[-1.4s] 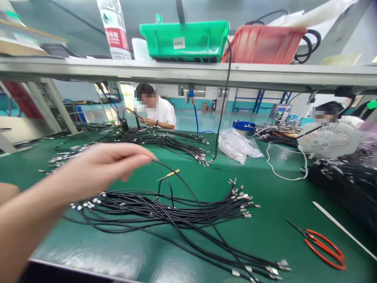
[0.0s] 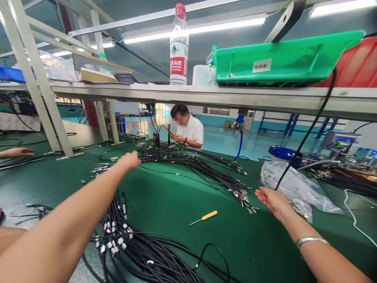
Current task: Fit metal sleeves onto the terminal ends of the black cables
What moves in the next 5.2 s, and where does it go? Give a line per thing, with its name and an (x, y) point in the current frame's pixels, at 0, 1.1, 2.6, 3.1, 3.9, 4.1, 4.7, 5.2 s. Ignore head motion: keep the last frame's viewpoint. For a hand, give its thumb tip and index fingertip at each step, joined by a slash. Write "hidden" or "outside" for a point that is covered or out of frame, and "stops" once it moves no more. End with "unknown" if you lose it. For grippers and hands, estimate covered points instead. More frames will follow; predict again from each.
thin black cable with white label: (209, 244) (209, 244) (209, 244) (209, 244) (209, 244) (207, 237) (204, 222) (191, 211)
left hand: (151, 158)/(150, 154) outside outside outside unknown
right hand: (260, 189)/(260, 188) outside/(334, 280) outside outside outside outside outside/(236, 277) outside

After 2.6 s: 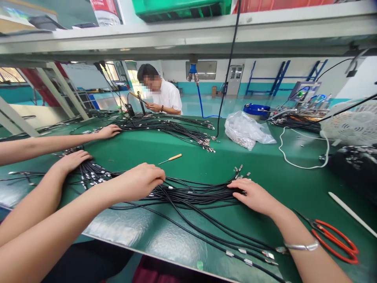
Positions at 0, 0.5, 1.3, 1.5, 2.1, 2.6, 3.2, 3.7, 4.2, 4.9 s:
thin black cable with white label: (153, 163) (153, 163) (153, 163) (156, 163) (162, 161) (155, 158) (155, 160) (159, 163) (151, 168) (147, 162)
left hand: (162, 179)/(164, 184) (179, 190)/(177, 195) unknown
right hand: (233, 192)/(226, 188) (235, 222)/(231, 218) (239, 232)/(232, 233) (238, 230)/(231, 232) (180, 188)/(178, 182) (184, 191)/(181, 192) (181, 190)/(178, 188) (180, 192)/(178, 193) (181, 193)/(176, 190) (182, 190)/(178, 191)

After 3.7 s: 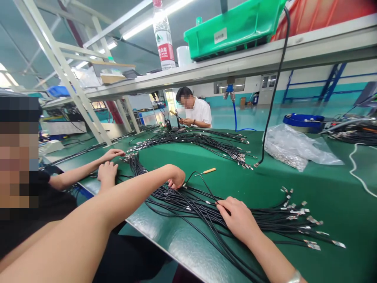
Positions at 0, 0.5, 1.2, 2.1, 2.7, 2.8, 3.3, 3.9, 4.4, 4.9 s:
thin black cable with white label: (194, 173) (188, 176) (187, 171) stops
black cable with metal terminal: hidden hidden hidden hidden (220, 199) (221, 199) (230, 197) (229, 195) stops
left hand: (184, 187)/(183, 187) (173, 187)/(171, 186) (207, 192)/(214, 190) (294, 215)/(297, 218) (305, 229)/(307, 236) (309, 229)/(313, 234) (324, 228)/(330, 229) (317, 223)/(323, 226) (320, 223)/(329, 224) (313, 218)/(320, 220)
right hand: (220, 206)/(216, 207) (221, 207)/(215, 203) (221, 204)/(217, 205) (339, 202)/(329, 198) (333, 239)/(327, 237) (331, 235)/(326, 234) (338, 227)/(338, 232) (334, 221)/(334, 228) (330, 218)/(332, 226) (325, 217)/(326, 223)

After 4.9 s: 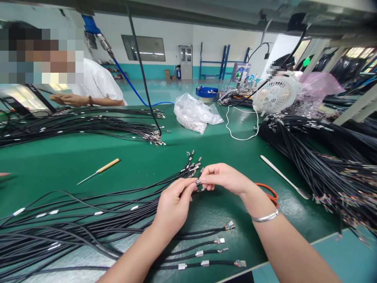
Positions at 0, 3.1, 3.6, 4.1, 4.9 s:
black cable with metal terminal: (80, 222) hidden hidden (37, 141) (64, 141)

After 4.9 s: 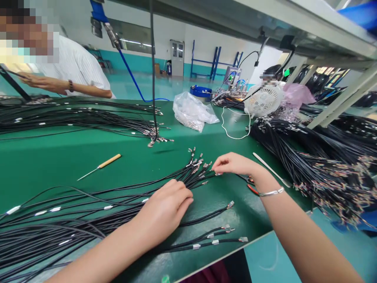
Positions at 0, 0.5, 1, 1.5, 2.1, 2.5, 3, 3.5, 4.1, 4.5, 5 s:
black cable with metal terminal: hidden (106, 219) (109, 215) stops
left hand: (189, 200)/(191, 203) (204, 186)/(207, 185) (204, 185)/(207, 185) (205, 185)/(208, 186) (203, 185)/(206, 187) (203, 185)/(206, 185) (204, 183)/(206, 184) (204, 183)/(206, 183) (204, 185)/(207, 186) (204, 185)/(209, 181) (208, 185)/(210, 187)
right hand: (215, 171)/(213, 171) (209, 181)/(211, 184) (209, 181)/(210, 184) (210, 181)/(210, 183) (211, 181)/(210, 181) (213, 181)/(212, 178) (213, 180)/(212, 176) (212, 180)/(212, 177) (212, 183)/(211, 185) stops

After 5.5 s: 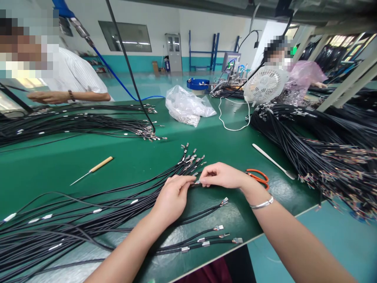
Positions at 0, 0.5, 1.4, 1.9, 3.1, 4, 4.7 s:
black cable with metal terminal: (78, 224) (79, 225) (74, 235) stops
black cable with metal terminal: hidden hidden (73, 228) (77, 227) (77, 226) (79, 227) (81, 226)
left hand: (189, 182)/(197, 181) (191, 194)/(194, 197) (192, 193)/(197, 190) (194, 185)/(198, 183) (194, 184)/(198, 183) (202, 220)/(209, 227) (197, 197)/(206, 189)
right hand: (202, 183)/(202, 185) (203, 192)/(207, 195) (196, 181)/(196, 177) (199, 179)/(200, 180) (200, 180)/(203, 183) (210, 178)/(205, 180) (202, 177)/(199, 176)

